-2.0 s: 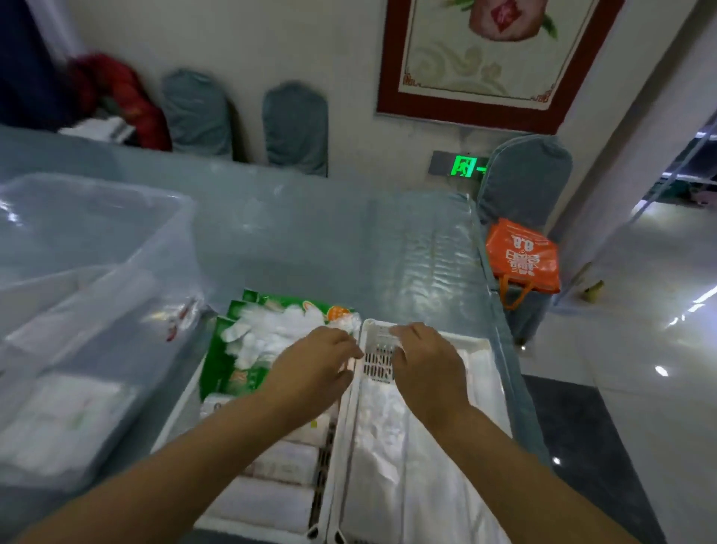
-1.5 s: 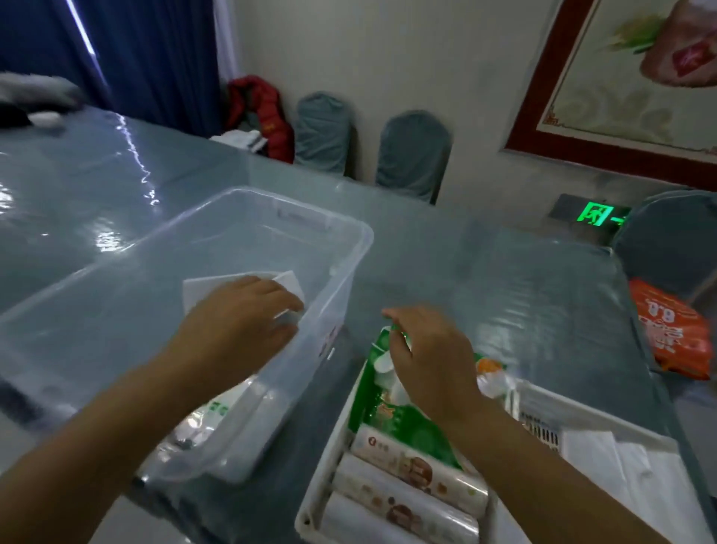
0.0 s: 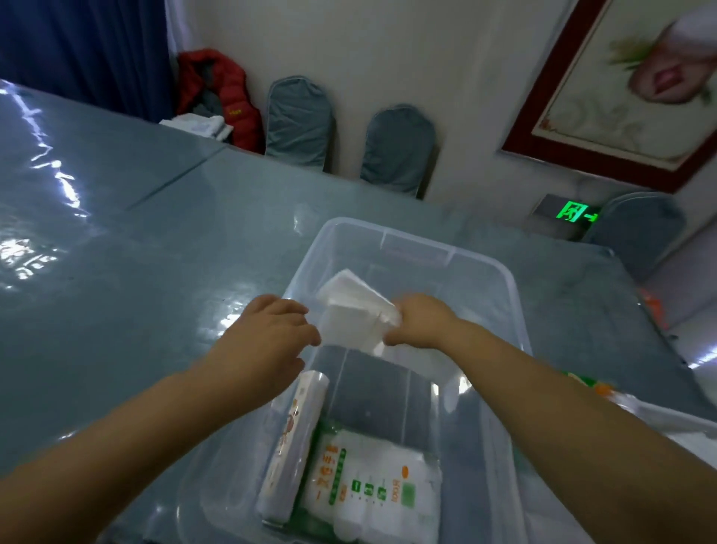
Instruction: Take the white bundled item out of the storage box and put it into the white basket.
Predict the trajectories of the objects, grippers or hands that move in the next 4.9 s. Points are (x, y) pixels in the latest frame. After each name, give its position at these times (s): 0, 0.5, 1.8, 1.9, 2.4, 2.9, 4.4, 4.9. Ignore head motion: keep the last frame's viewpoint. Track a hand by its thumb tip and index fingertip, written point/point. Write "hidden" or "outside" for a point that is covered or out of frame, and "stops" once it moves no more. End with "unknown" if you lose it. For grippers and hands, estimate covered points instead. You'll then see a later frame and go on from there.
white plastic bag bundle with rubber band: (375, 325) (541, 303) outside outside outside outside outside outside
left hand: (308, 356)/(328, 334) (523, 350)/(506, 272) outside outside outside outside outside outside
right hand: (383, 341)/(387, 324) (514, 307)/(514, 291) outside outside outside outside outside outside

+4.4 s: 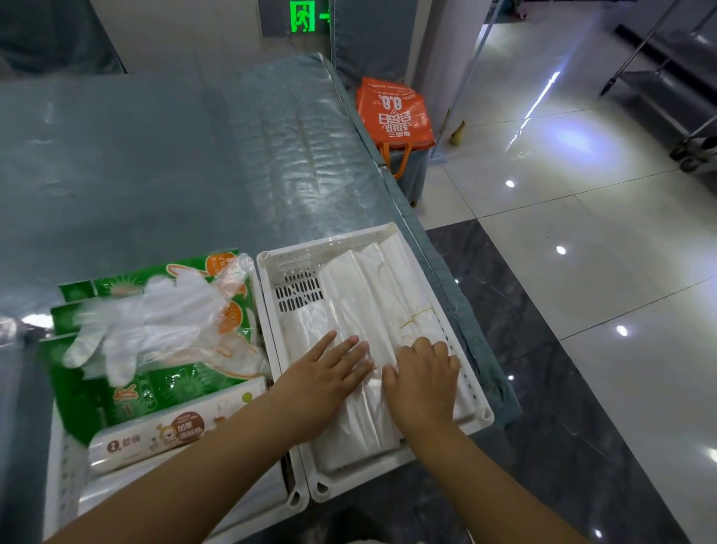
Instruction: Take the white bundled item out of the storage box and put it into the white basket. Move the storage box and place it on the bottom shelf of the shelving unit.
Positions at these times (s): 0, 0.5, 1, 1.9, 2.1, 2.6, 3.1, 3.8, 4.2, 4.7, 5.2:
clear plastic storage box: (13, 393) (13, 393) (13, 393) (13, 393) (13, 393) (13, 393) (13, 393) (13, 393) outside outside (426, 318)
left hand: (346, 388)/(377, 352) (329, 388)/(365, 355) (326, 383)/(326, 332) (359, 349)/(331, 290) (353, 352)/(329, 290) (336, 355)/(318, 296) outside outside unknown
right hand: (387, 364)/(398, 365) (368, 365)/(383, 367) (371, 358)/(380, 356) (395, 346)/(406, 352) (398, 349)/(406, 365) (369, 334)/(375, 327) outside outside outside unknown

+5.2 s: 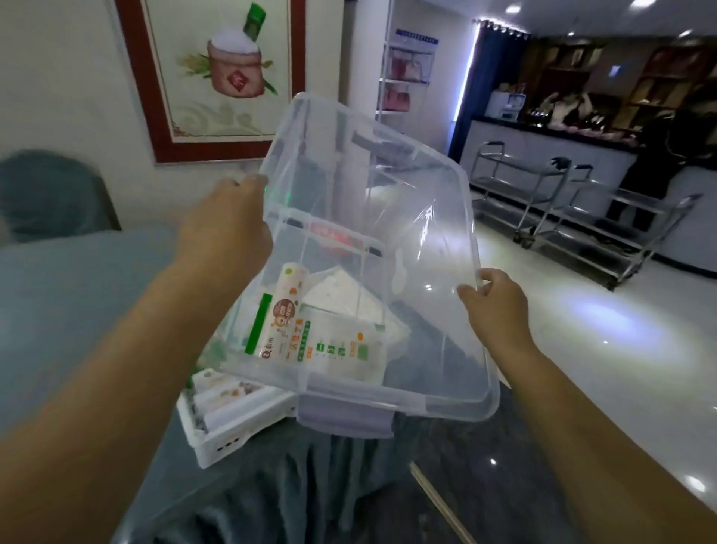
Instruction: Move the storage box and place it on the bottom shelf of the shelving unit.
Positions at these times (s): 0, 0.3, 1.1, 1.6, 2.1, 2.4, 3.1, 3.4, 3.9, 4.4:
clear plastic storage box: (358, 269) (486, 293) (553, 294) (534, 293) (506, 265) (494, 240) (475, 205) (459, 195) (446, 178) (431, 165)
left hand: (253, 216)/(262, 172) (444, 235)/(449, 212) (524, 226)/(525, 217) (519, 238)/(514, 232) (493, 222)/(487, 219) (481, 199)/(476, 196) (467, 178)/(460, 174) (450, 170)/(443, 169) (436, 155)/(433, 156) (424, 145)/(424, 144)
right hand: (461, 281)/(473, 271) (611, 304)/(623, 295) (637, 268)/(647, 268) (595, 259)/(601, 260) (549, 229)/(552, 230) (530, 208)/(534, 208) (502, 178)/(503, 178) (482, 169)/(483, 169) (464, 156)/(465, 156) (446, 147)/(447, 147)

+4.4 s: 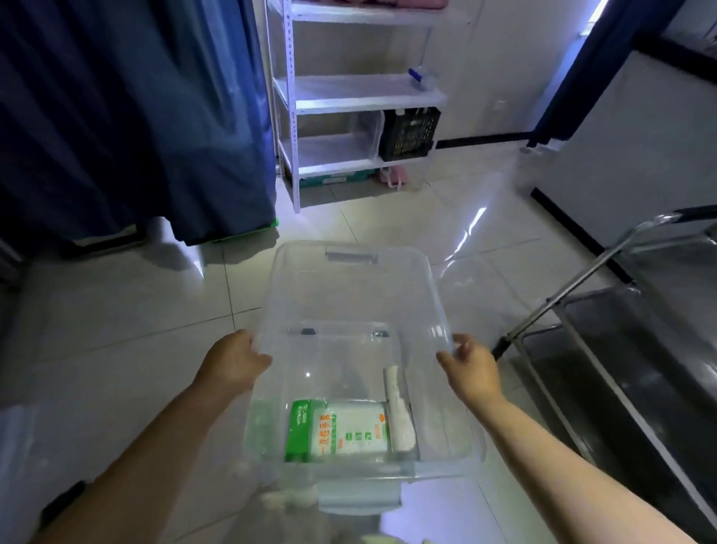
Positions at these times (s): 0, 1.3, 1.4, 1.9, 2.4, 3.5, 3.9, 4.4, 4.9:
clear plastic storage box: (358, 370) (371, 124) (367, 123) (343, 126) (337, 134) (336, 135) (337, 134) (331, 136) (330, 127)
clear plastic box lid: (367, 133) (367, 133) (367, 133) (367, 133) (367, 133) (377, 131) (368, 131) (361, 130) (338, 136)
left hand: (264, 358)/(256, 361) (336, 119)/(331, 120) (332, 119)/(328, 121) (316, 123)/(314, 125) (311, 130)/(307, 127) (318, 141)/(319, 142) (318, 143)/(320, 139) (315, 144)/(314, 145) (308, 140)/(314, 134)
right hand: (438, 353)/(446, 342) (405, 119)/(409, 118) (399, 117)/(402, 116) (375, 125)/(376, 124) (361, 130)/(362, 127) (376, 115)/(380, 118) (364, 122)/(368, 122) (348, 124)/(355, 123) (320, 145)/(322, 134)

